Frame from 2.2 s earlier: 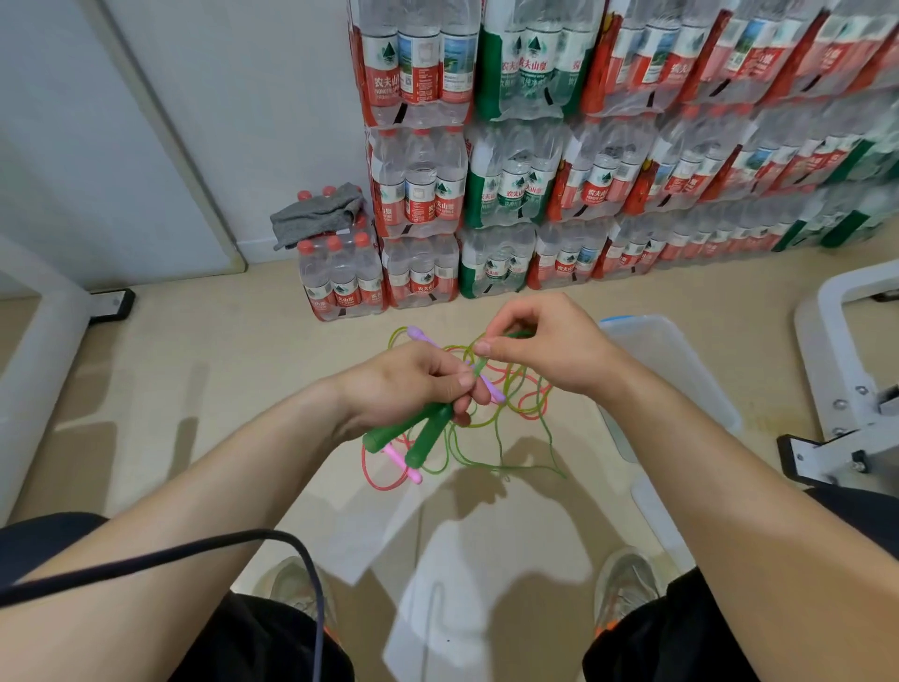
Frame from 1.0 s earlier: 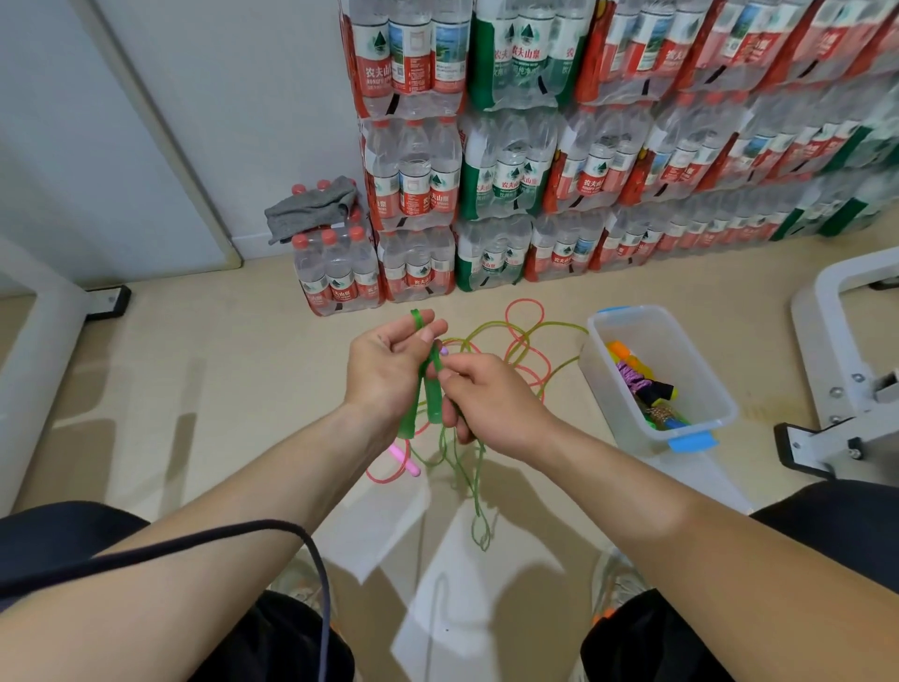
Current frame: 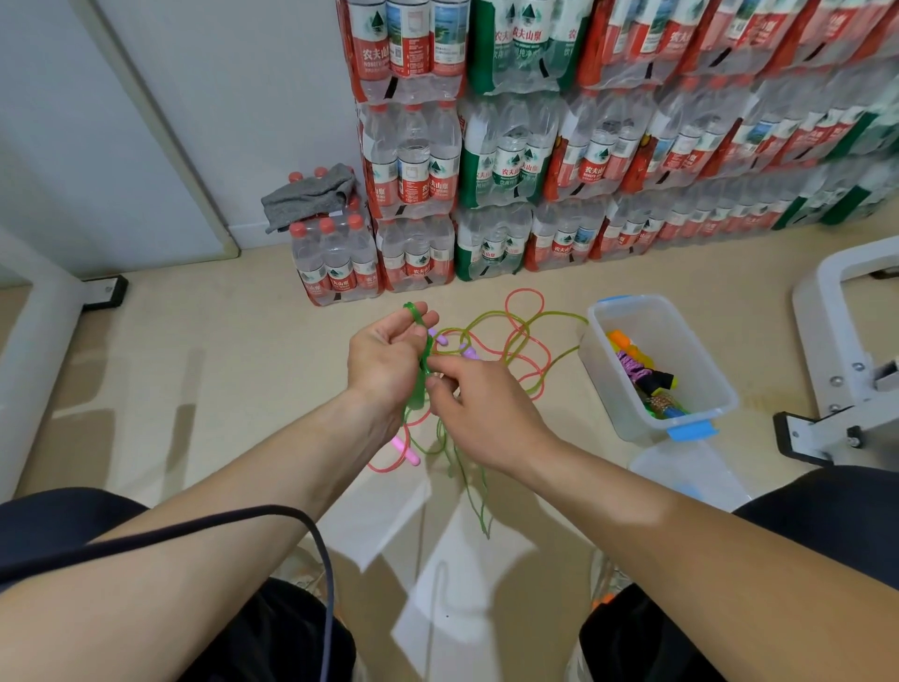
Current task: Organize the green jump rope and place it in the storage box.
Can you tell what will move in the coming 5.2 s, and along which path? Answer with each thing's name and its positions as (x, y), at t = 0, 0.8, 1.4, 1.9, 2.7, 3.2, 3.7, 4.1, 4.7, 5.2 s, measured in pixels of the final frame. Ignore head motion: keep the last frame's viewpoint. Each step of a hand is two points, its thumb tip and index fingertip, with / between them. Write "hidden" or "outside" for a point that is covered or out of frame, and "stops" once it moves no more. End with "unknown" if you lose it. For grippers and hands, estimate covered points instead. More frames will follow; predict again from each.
green jump rope: (421, 374) (437, 361) (434, 317) (433, 323) (467, 376) (466, 391) (462, 396) (451, 392) (454, 391) (463, 400)
left hand: (417, 337)/(427, 315) (432, 342)/(433, 318) (403, 290)/(411, 268) (414, 301)/(417, 276) (462, 358)/(488, 321) (461, 381)/(493, 348) (467, 365)/(482, 367) (463, 354)/(472, 343) (460, 351)/(468, 348) (461, 364)/(484, 355)
right hand: (434, 375)/(440, 400) (434, 415)/(425, 394) (435, 371)/(426, 396) (446, 374)/(430, 389) (493, 332)/(497, 338) (493, 340)/(493, 343) (480, 346)/(493, 349) (480, 333)/(484, 347) (482, 334)/(479, 342) (488, 344)/(486, 358)

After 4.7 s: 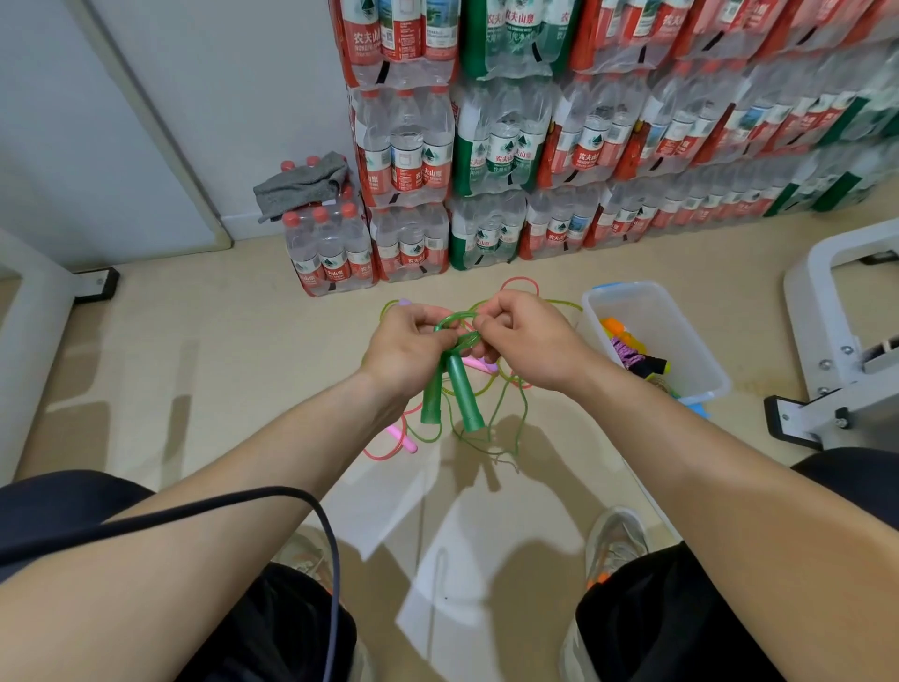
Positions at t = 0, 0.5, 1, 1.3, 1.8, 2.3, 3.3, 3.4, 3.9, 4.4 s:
green jump rope: (449, 374) (459, 383) (451, 378) (448, 376) (450, 375) (445, 353) (403, 338) (406, 338) (397, 337) (396, 340)
left hand: (455, 335)/(463, 332) (456, 347)/(479, 339) (449, 340)/(454, 311) (456, 337)/(471, 333) (467, 347)/(465, 329) (454, 338)/(462, 320) (413, 314)/(415, 297) (416, 311)/(415, 294) (404, 310)/(402, 290) (408, 314)/(407, 293)
right hand: (477, 317)/(474, 326) (482, 328)/(481, 342) (471, 328)/(456, 321) (484, 329)/(481, 326) (481, 325)/(483, 315) (493, 322)/(491, 298) (542, 303)/(525, 297) (529, 281)/(521, 296) (523, 301)/(534, 301) (558, 322)/(562, 304)

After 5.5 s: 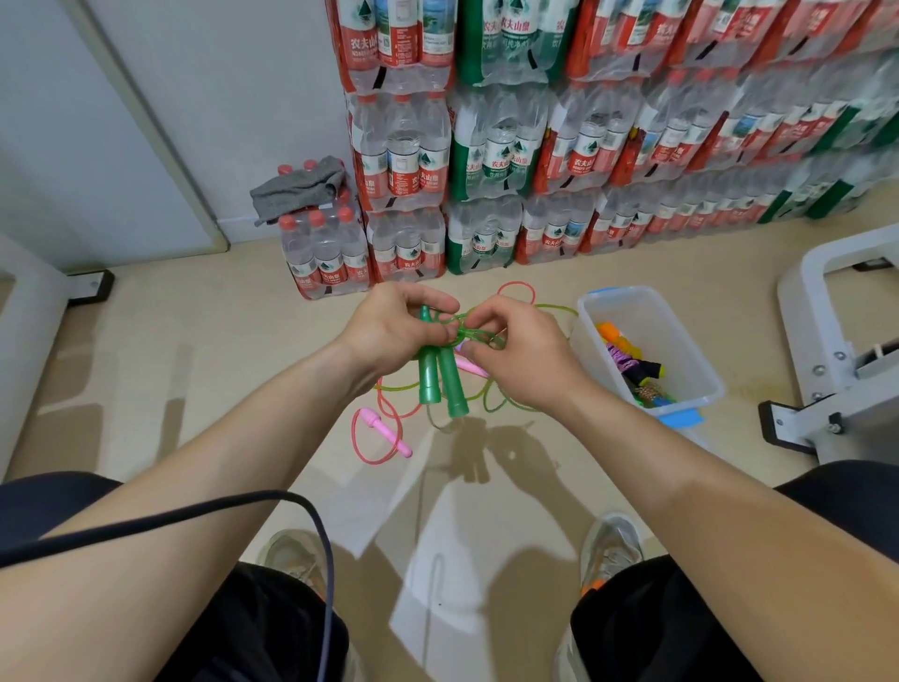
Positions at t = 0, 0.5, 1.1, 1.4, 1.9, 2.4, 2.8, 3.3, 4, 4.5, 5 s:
green jump rope: (440, 363) (435, 358) (438, 352) (424, 345) (397, 332) (427, 341) (446, 345) (456, 356) (403, 340) (375, 327) (431, 347)
left hand: (452, 335)/(453, 311) (452, 329)/(455, 306) (449, 322)/(456, 302) (435, 314)/(443, 296) (397, 294)/(401, 276) (430, 306)/(430, 283) (454, 312)/(452, 286) (463, 327)/(464, 305) (408, 302)/(409, 285) (373, 291)/(378, 272) (433, 312)/(432, 289)
right hand: (463, 344)/(467, 327) (470, 350)/(479, 320) (478, 356)/(491, 346) (473, 351)/(499, 355) (547, 398)/(560, 392) (467, 330)/(492, 331) (469, 329)/(466, 328) (474, 318)/(474, 327) (534, 292)/(534, 301) (577, 360)/(570, 366) (510, 367)/(501, 348)

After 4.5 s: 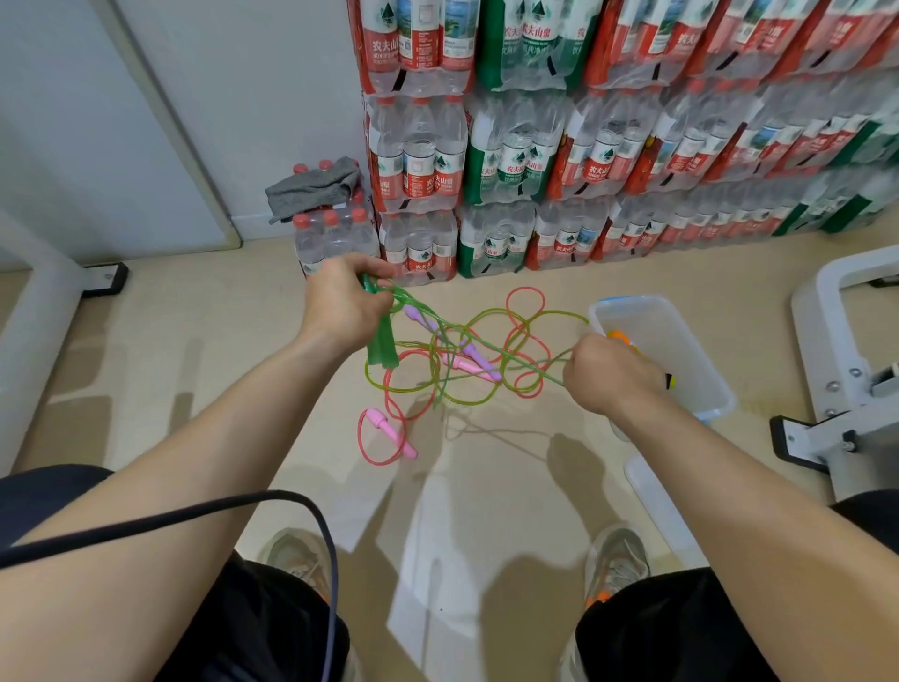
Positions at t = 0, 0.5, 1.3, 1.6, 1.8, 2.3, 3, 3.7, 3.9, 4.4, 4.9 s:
green jump rope: (388, 328) (444, 349) (456, 356) (425, 344) (413, 343) (404, 336) (466, 352) (476, 340) (476, 342) (493, 324) (479, 351)
left hand: (387, 291)/(393, 272) (447, 315)/(447, 291) (462, 325)/(467, 299) (430, 314)/(434, 292) (420, 311)/(423, 290) (412, 305)/(416, 280) (473, 325)/(479, 293) (478, 311)/(476, 275) (474, 307)/(471, 278) (465, 305)/(459, 274) (486, 314)/(471, 304)
right hand: (591, 368)/(583, 374) (523, 372)/(513, 353) (486, 337)/(488, 349) (529, 326)/(536, 338) (545, 313)/(567, 333) (539, 368)/(558, 371) (491, 318)/(487, 346) (477, 328)/(474, 352) (475, 328)/(460, 339) (478, 337)/(474, 327) (464, 363)/(464, 356)

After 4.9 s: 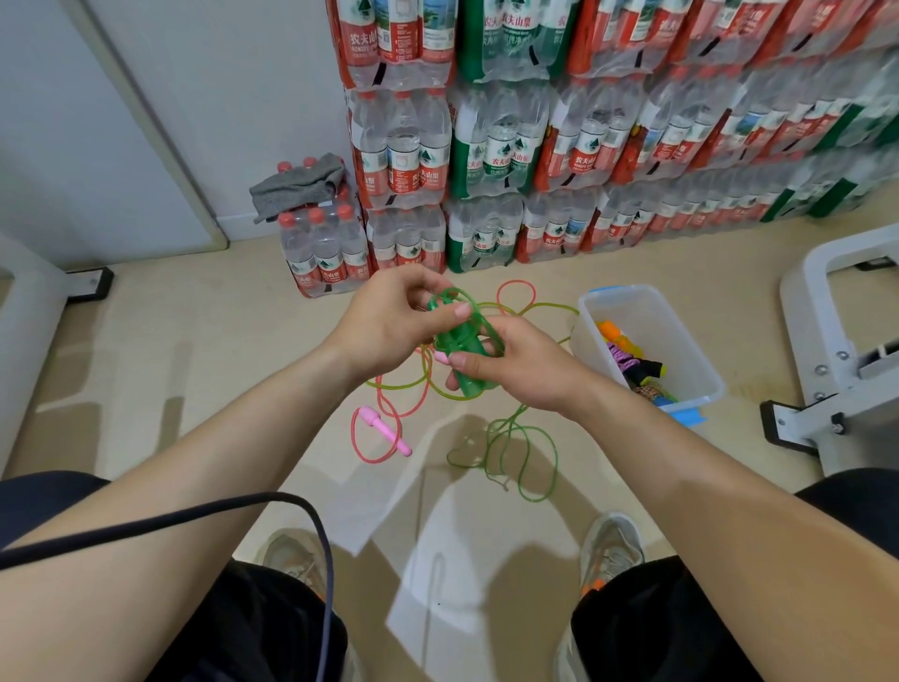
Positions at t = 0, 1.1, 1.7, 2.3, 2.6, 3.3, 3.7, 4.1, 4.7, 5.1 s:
green jump rope: (465, 346) (463, 388) (465, 391) (460, 380) (462, 388) (487, 397) (491, 405) (505, 377) (463, 306) (456, 298)
left hand: (470, 308)/(455, 298) (462, 363)/(459, 328) (460, 366)/(457, 338) (450, 350)/(444, 333) (455, 365)/(458, 344) (462, 369)/(471, 361) (460, 386)/(469, 379) (471, 365)/(481, 352) (434, 307)/(436, 302) (430, 306)/(431, 301)
right hand: (450, 359)/(450, 351) (496, 324)/(485, 337) (472, 369)/(496, 372) (464, 356)/(475, 362) (484, 363)/(478, 378) (491, 345)/(497, 372) (482, 357)/(497, 376) (494, 330)/(498, 345) (466, 337)/(459, 368) (458, 362)/(449, 386)

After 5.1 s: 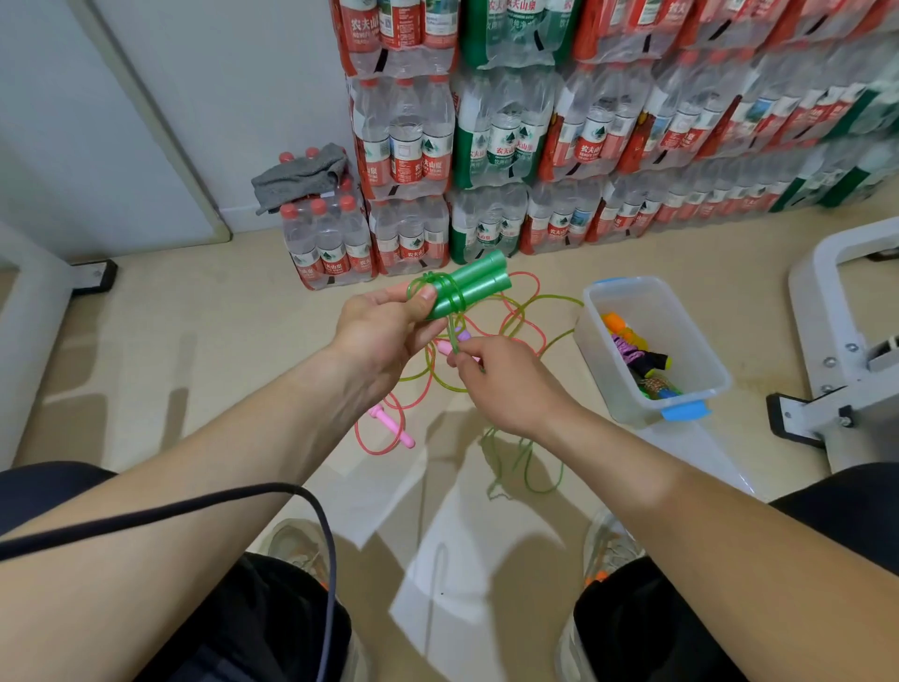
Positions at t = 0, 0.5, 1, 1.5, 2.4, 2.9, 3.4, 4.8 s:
green jump rope: (459, 288) (460, 315) (504, 359) (479, 298) (490, 349) (484, 288) (451, 297) (459, 315)
left hand: (432, 296)/(434, 292) (441, 306)/(437, 299) (472, 343)/(475, 330) (444, 297)/(454, 290) (463, 325)/(462, 316) (444, 291)/(452, 284) (424, 277)/(419, 270) (439, 298)/(432, 289)
right hand: (461, 353)/(452, 377) (463, 328)/(476, 353) (485, 328)/(502, 319) (480, 326)/(479, 351) (476, 327)/(494, 321) (480, 316)/(484, 337) (465, 310)/(461, 320) (480, 310)/(494, 337)

